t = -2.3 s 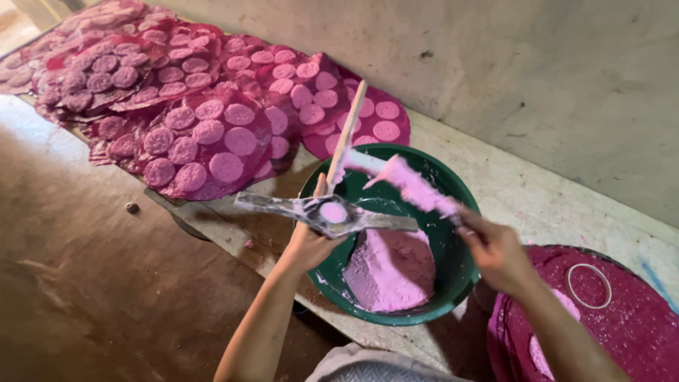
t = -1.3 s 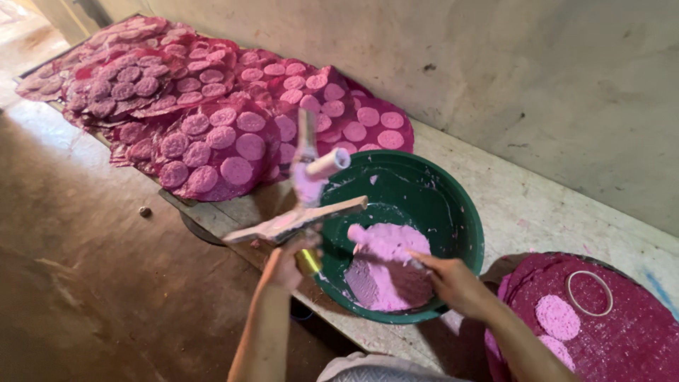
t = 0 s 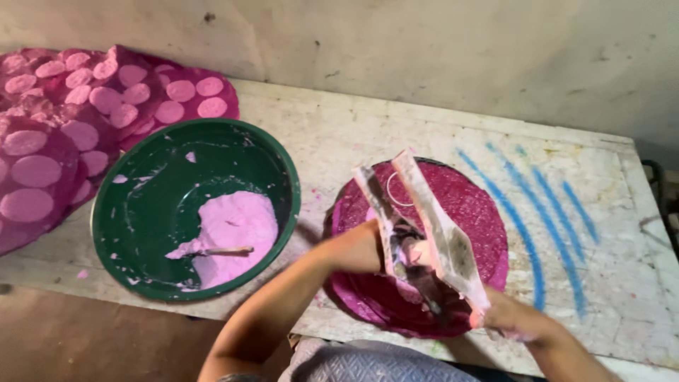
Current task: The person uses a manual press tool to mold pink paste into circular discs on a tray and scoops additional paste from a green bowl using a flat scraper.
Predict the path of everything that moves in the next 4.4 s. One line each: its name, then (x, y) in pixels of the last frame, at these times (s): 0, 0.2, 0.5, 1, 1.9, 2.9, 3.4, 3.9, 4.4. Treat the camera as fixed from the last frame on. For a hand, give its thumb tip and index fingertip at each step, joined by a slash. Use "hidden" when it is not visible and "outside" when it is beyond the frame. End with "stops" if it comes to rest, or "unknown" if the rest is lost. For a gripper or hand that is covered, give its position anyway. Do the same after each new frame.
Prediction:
press body with brass barrel: (403, 249) (464, 237) (512, 241) (503, 218) (504, 220) (457, 218) (415, 234) (387, 236) (376, 224)
press plunger with handle: (451, 253) (506, 254) (559, 258) (548, 235) (545, 240) (496, 229) (436, 207) (396, 211) (392, 205)
white ring mold: (403, 189) (403, 189) (403, 189) (403, 189) (403, 189) (385, 241) (378, 239) stops
round tray with magenta mesh sheets: (418, 246) (412, 245) (412, 241) (421, 233) (419, 241) (416, 224) stops
left hand: (397, 267)/(409, 242) (381, 186)/(368, 162) (347, 209)/(342, 198) (387, 276)/(331, 259) (362, 264)/(344, 244) (388, 269)/(363, 225) (339, 197)/(350, 184) (301, 202)/(311, 200) (303, 183)/(316, 185)
right hand: (472, 315)/(441, 276) (494, 322)/(489, 280) (542, 322)/(509, 273) (536, 293)/(503, 250) (524, 289)/(501, 254) (504, 278)/(479, 248) (472, 212)/(467, 250) (423, 209)/(443, 247) (421, 208)/(421, 219)

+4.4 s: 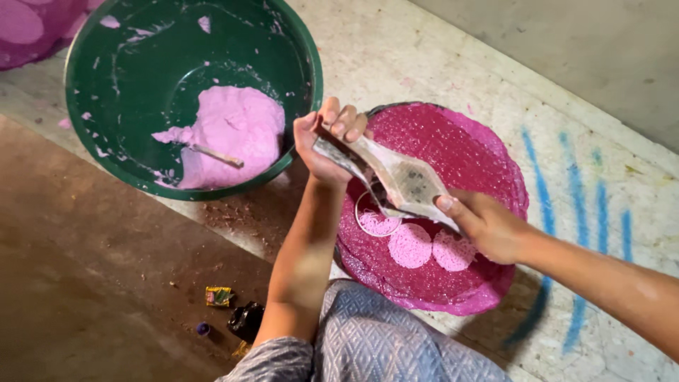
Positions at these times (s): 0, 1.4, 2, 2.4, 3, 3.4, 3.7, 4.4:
press body with brass barrel: (382, 198) (506, 187) (624, 255) (557, 237) (424, 215) (440, 211) (428, 208) (440, 207)
press plunger with handle: (410, 184) (559, 193) outside (604, 251) (447, 194) (461, 193) (448, 187) (462, 189)
white ring mold: (378, 213) (378, 215) (421, 201) (426, 213) stops
left hand: (311, 117)/(326, 126) (376, 249)/(375, 180) (415, 232)/(426, 166) (443, 199)/(433, 141) (355, 122)/(376, 144) (379, 128)/(392, 148) (366, 115)/(383, 138) (381, 118)/(397, 139)
right hand: (443, 200)/(434, 205) (584, 245)/(505, 220) outside/(608, 275) (617, 306)/(540, 271) (475, 211)/(480, 240) (490, 211)/(497, 231) (476, 206)/(473, 213) (488, 204)/(487, 221)

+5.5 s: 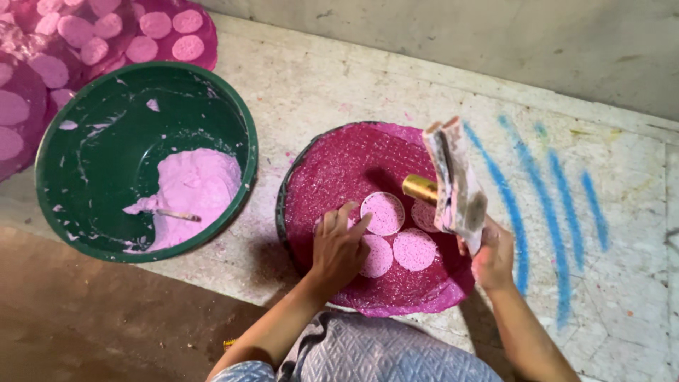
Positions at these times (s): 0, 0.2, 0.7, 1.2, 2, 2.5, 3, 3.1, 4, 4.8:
press body with brass barrel: (441, 193) (452, 206) (487, 223) (496, 225) (378, 343) (320, 306) (280, 274) (245, 251) (45, 194) (34, 182)
press plunger with handle: (468, 199) (477, 216) (511, 233) (520, 231) (435, 367) (385, 331) (324, 244) (238, 199) (47, 124) (27, 113)
flat scraper: (167, 212) (167, 212) (167, 212) (167, 212) (167, 212) (167, 212) (167, 212) (167, 212) (144, 195) (155, 213)
white ring mold: (382, 213) (382, 213) (387, 214) (388, 212) (340, 189) stops
left hand: (362, 242)/(369, 215) (366, 243)/(374, 216) (382, 235)/(374, 192) (393, 237)/(366, 180) (387, 344)/(401, 329) (307, 299)/(310, 292) (269, 301)/(300, 287) (257, 279)/(279, 265) (68, 185)/(60, 172) (52, 168)/(27, 153)
right hand: (492, 227)/(458, 226) (500, 243)/(463, 237) (528, 265)/(487, 257) (533, 270)/(491, 259) (464, 376)/(443, 306) (438, 349)/(458, 332) (358, 195)/(337, 184) (286, 184)/(258, 157) (169, 185)/(172, 185) (171, 223)/(176, 216)

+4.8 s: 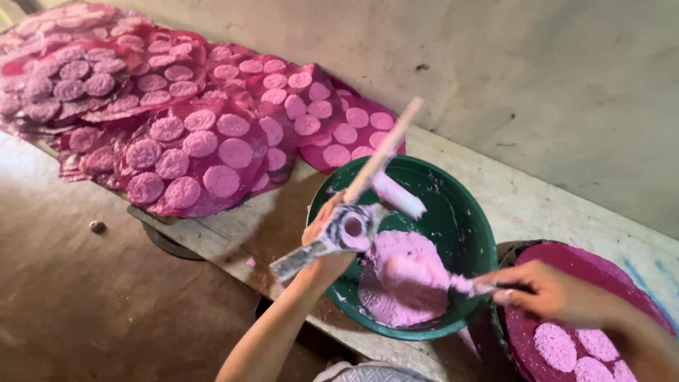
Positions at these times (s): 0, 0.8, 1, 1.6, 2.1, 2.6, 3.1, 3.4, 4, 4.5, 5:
press body with brass barrel: (350, 228) (372, 253) (385, 257) (359, 243) (353, 199) (322, 179) (483, 306) (566, 359) (593, 323) (656, 352) (656, 351)
press plunger with handle: (376, 175) (420, 213) (436, 224) (404, 200) (374, 150) (345, 125) (641, 294) outside (648, 356) outside outside
flat scraper: (446, 280) (420, 256) (408, 258) (395, 253) (389, 259) (390, 267) (378, 286) stops
left hand: (371, 221)/(355, 204) (390, 256)/(387, 224) (408, 270)/(406, 232) (381, 243)/(373, 210) (361, 206)/(352, 177) (343, 183)/(336, 173) (507, 344)/(515, 315) outside/(601, 370) (580, 345)/(581, 313) (519, 322)/(532, 290) (520, 339)/(529, 307)
right hand: (491, 297)/(466, 287) (495, 285)/(469, 258) (441, 285)/(427, 258) (456, 282)/(438, 257) (426, 278)/(416, 255) (435, 297)/(422, 268) outside/(647, 234) outside outside/(624, 367) outside outside

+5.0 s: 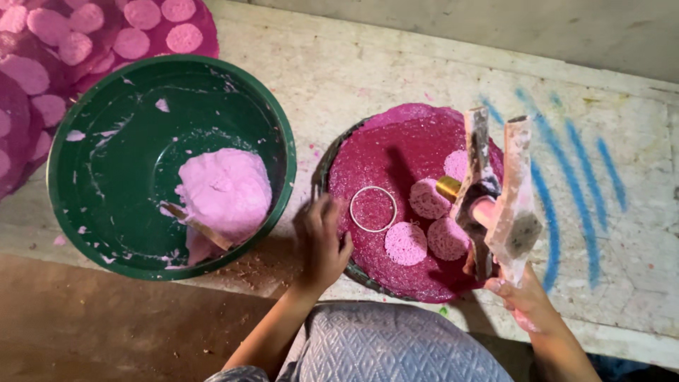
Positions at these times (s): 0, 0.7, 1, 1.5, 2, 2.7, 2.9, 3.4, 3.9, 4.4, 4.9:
press body with brass barrel: (475, 204) (397, 239) (381, 210) (381, 205) (362, 204) (376, 197) (363, 193) (478, 182) (495, 182) (409, 193) (372, 175)
press plunger with handle: (515, 228) (436, 215) (410, 185) (403, 185) (384, 187) (398, 180) (403, 190) (516, 189) (531, 190) (430, 175) (386, 151)
white ring mold: (372, 209) (372, 209) (372, 209) (372, 209) (372, 209) (372, 209) (372, 209) (371, 216) (378, 165) (374, 173) (374, 173)
round tray with magenta mesh sheets: (410, 204) (424, 208) stops
left hand: (347, 233)/(337, 202) (303, 167)/(348, 142) (291, 140)/(308, 140) (304, 146)/(317, 147) (282, 134)/(298, 142) (301, 128)/(320, 135) (300, 130)/(331, 121) (376, 240)/(364, 183) (381, 189)/(369, 138) (346, 105)/(365, 104) (299, 117)/(311, 128)
right hand: (491, 284)/(492, 231) (473, 234)/(447, 274) (451, 192)/(442, 218) (434, 200)/(444, 227) (415, 206)/(409, 215) (428, 197)/(425, 205) (431, 208)/(419, 195) (532, 230)/(488, 213) (549, 235)/(501, 213) (459, 187)/(446, 212) (412, 158)/(436, 186)

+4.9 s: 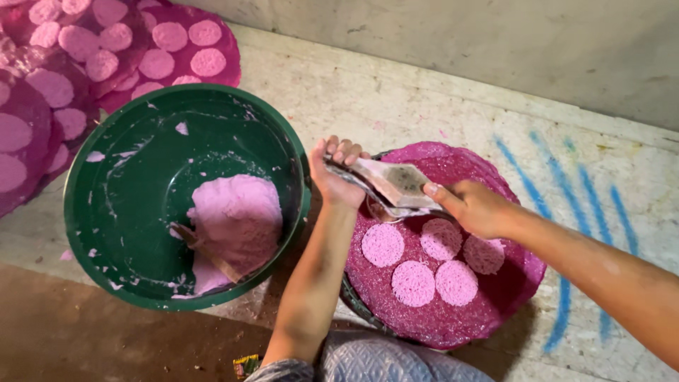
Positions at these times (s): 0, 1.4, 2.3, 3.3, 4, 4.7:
press body with brass barrel: (387, 204) (408, 176) (494, 190) (561, 244) (330, 337) (66, 273)
press plunger with handle: (403, 181) (423, 161) (514, 194) (582, 252) (384, 371) (237, 274)
white ring mold: (386, 203) (386, 203) (389, 198) (426, 180) (429, 200) (429, 200)
left hand: (320, 143)/(330, 154) (354, 101)/(361, 115) (380, 214)/(396, 190) (429, 202)/(425, 177) outside/(377, 345) (76, 308)/(107, 286)
right hand: (429, 190)/(450, 218) (450, 166)/(465, 197) (532, 228)/(496, 217) (587, 289)/(536, 280) outside/(415, 331) (274, 266)/(277, 242)

